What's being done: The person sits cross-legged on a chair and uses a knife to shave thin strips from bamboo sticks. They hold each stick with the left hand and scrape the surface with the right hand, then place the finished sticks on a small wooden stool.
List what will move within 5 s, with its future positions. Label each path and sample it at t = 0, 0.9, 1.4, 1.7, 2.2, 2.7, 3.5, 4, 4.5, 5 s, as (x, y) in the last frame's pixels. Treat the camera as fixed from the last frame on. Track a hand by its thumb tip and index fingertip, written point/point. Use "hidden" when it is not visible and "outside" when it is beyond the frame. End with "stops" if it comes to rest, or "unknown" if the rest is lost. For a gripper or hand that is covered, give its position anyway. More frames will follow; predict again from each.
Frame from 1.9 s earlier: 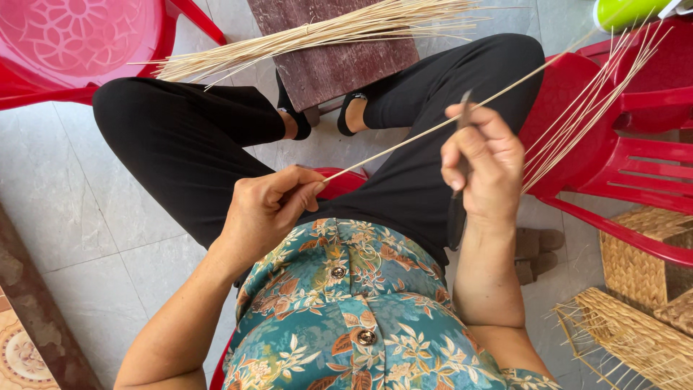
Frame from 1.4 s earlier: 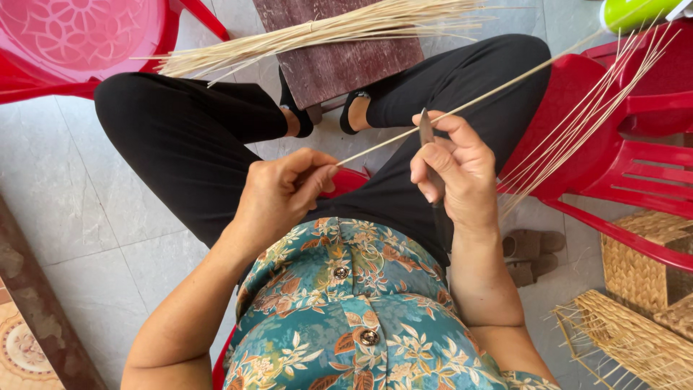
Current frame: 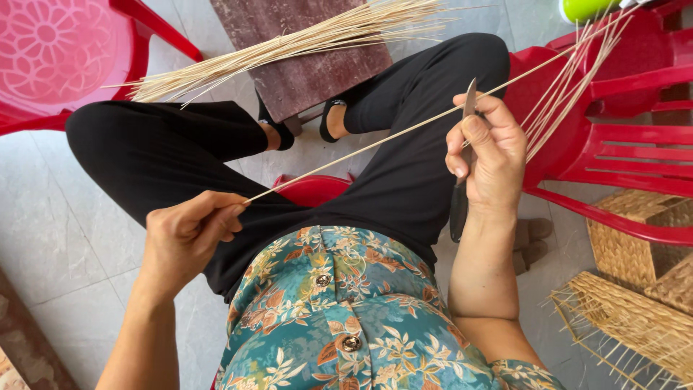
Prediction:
knife with black handle: (463, 160) (517, 149) (507, 147) (514, 148) (527, 144) (514, 156) (471, 173) (524, 204) (452, 137) (358, 145)
thin bamboo stick: (444, 114) (404, 126) (388, 126) (358, 137) (334, 144) (205, 85) (482, 114) (567, 118) hidden hidden
left hand: (235, 205)/(241, 200) (159, 190)/(164, 189) (145, 198)/(149, 196) (116, 206)/(122, 205) (90, 220)/(100, 221) (116, 204)/(129, 200) (377, 199)/(380, 184) (275, 91)/(275, 86) (281, 57)/(280, 56) (283, 49)/(276, 53)
right hand: (471, 114)/(461, 101) (543, 99)/(538, 85) (527, 94)/(521, 81) (540, 92)/(534, 80) (560, 89)/(554, 77) (538, 98)/(551, 70) (464, 126)/(458, 130) (515, 196)/(515, 196) (486, 85)/(455, 85) (349, 105)/(332, 106)

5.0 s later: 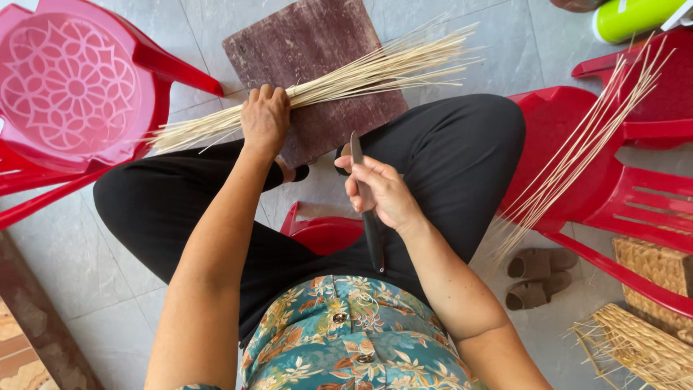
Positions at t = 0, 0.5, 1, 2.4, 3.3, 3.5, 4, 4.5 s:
knife with black handle: (367, 204) (364, 202) (357, 257) (521, 230) (373, 288) (374, 288) (365, 298) (360, 300)
thin bamboo stick: hidden (284, 77) (241, 208) (252, 109) (362, 181) (380, 184) (379, 191) (423, 200)
left hand: (289, 94)/(282, 98) (267, 82)/(268, 79) (265, 182)/(260, 176) (173, 279)/(189, 271) (273, 282)/(282, 281) (280, 284)/(287, 281) (288, 278)/(298, 275) (297, 282)/(305, 275)
right hand: (357, 164)/(340, 162) (354, 163)/(337, 153) (332, 230)/(312, 190) (553, 190)/(567, 146) (350, 275)/(360, 217) (354, 275)/(377, 213) (339, 295)/(335, 249) (333, 292)/(314, 270)

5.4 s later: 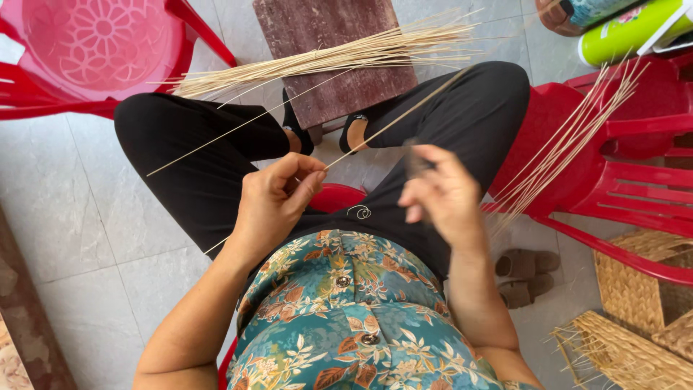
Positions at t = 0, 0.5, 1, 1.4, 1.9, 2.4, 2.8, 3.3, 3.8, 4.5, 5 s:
knife with black handle: (424, 200) (400, 188) (383, 198) (428, 171) (547, 168) (381, 191) (437, 168) (526, 167) (417, 190) (414, 176) (420, 189)
thin bamboo stick: (384, 129) (364, 154) (384, 136) (379, 140) (336, 149) (388, 138) (358, 156) (356, 171) (360, 129) (370, 145) (201, 120)
left hand: (321, 174)/(321, 171) (305, 188)/(305, 185) (307, 186)/(308, 181) (287, 191)/(287, 186) (260, 187)/(264, 186) (306, 182)/(310, 183) (287, 192)/(291, 193) (269, 196)/(273, 198) (288, 175)/(293, 177) (299, 184)/(303, 187) (195, 114)/(206, 112)
right hand: (414, 181)/(419, 149) (386, 158)/(388, 130) (359, 187)/(356, 148) (420, 139)/(421, 112) (575, 124)/(589, 100) (354, 178)/(350, 147) (427, 137)/(427, 118) (549, 125)/(555, 111) (405, 168)/(402, 134) (401, 148)/(395, 131) (412, 158)/(401, 142)

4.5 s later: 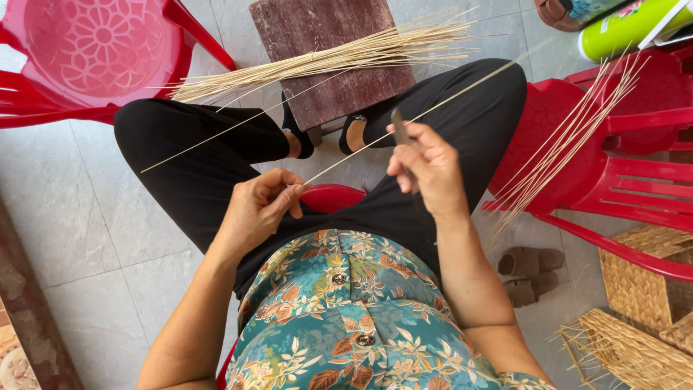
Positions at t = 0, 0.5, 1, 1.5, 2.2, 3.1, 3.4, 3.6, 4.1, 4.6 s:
knife with black handle: (413, 175) (418, 188) (363, 214) (390, 195) (377, 195) (428, 180) (384, 190) (406, 177) (471, 161) (382, 195)
thin bamboo stick: (368, 146) (202, 128) (243, 137) (253, 214) (335, 169) (315, 179) (333, 178) (320, 187) (297, 195) (328, 203)
left hand: (300, 186)/(304, 190) (195, 122)/(206, 120) (282, 134)/(271, 130) (349, 190)/(349, 160) (321, 184)/(331, 182) (304, 190)/(315, 191) (320, 192)/(328, 192) (312, 195)/(320, 193) (298, 197)/(307, 199) (320, 202)/(335, 219)
right hand: (399, 148)/(393, 132) (410, 158)/(398, 142) (343, 205)/(327, 167) (377, 160)/(362, 131) (356, 178)/(349, 148) (416, 157)/(415, 119) (359, 173)/(354, 147) (392, 152)/(385, 133) (477, 119)/(475, 96) (361, 183)/(352, 161)

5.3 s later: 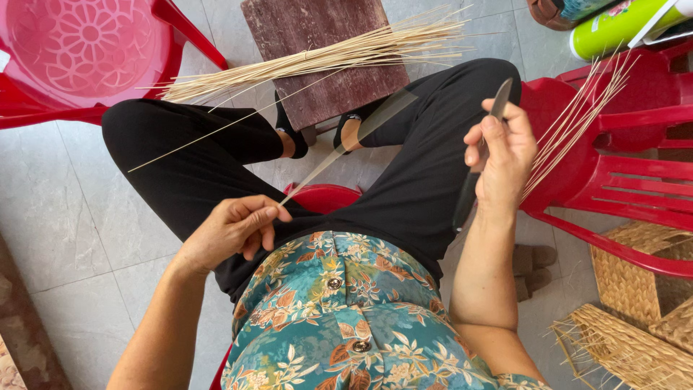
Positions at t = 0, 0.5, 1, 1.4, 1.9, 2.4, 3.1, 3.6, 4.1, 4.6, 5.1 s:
knife with black handle: (481, 155) (422, 203) (574, 222) (511, 228) (542, 205) (411, 181) (354, 178) (373, 170) (462, 150) (450, 159) (442, 161)
thin bamboo stick: (276, 208) (313, 197) (663, 150) (600, 136) hidden hidden hidden hidden hidden hidden hidden
thin bamboo stick: (240, 119) (240, 119) (240, 119) (240, 119) (280, 142) (300, 125) (376, 124) (349, 156) (316, 199) (305, 200) (309, 198)
left hand: (275, 206)/(287, 221) (330, 202)/(334, 191) (224, 100)/(230, 77) (268, 124)/(251, 91) (272, 146)/(273, 144) (238, 192)/(246, 185) (244, 239)/(253, 222) (311, 195)/(318, 195) (295, 214)/(302, 216) (311, 206)/(313, 183) (314, 200)/(321, 199)
right hand: (484, 114)/(484, 100) (386, 188)/(393, 176) (620, 191)/(621, 188) (543, 198)/(546, 197) (607, 175)/(579, 160) (402, 162)/(384, 144) (337, 165)/(323, 154) (359, 149)/(352, 142) (461, 110)/(455, 107) (446, 125)/(439, 122) (434, 127)/(428, 121)

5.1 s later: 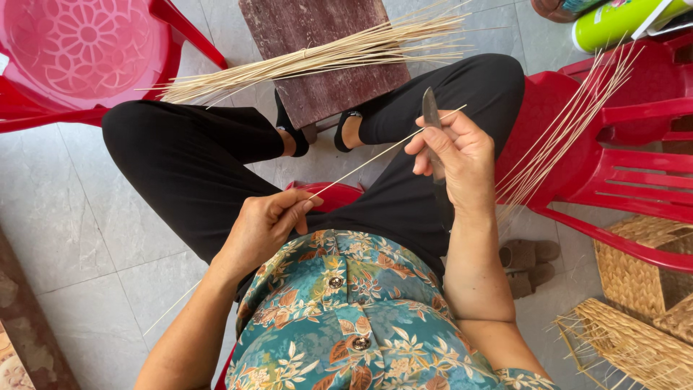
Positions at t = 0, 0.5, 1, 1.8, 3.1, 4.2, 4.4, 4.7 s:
knife with black handle: (437, 163) (434, 162) (400, 163) (378, 198) (479, 152) (430, 157) (461, 146) (369, 182)
thin bamboo stick: (305, 200) (295, 180) (302, 198) (332, 197) (268, 213) (332, 175) (326, 173) (385, 130)
left hand: (310, 203)/(318, 201) (298, 186)/(310, 187) (318, 192)/(326, 193) (324, 197)/(342, 218) (286, 195)/(291, 206) (308, 191)/(312, 198) (301, 189)/(307, 197) (327, 173)/(331, 178)
right hand: (429, 128)/(423, 122) (430, 140)/(419, 112) (390, 145)/(379, 132) (354, 195)/(336, 168) (488, 103)/(487, 85) (419, 121)/(413, 114) (462, 100)/(459, 86) (347, 177)/(336, 157)

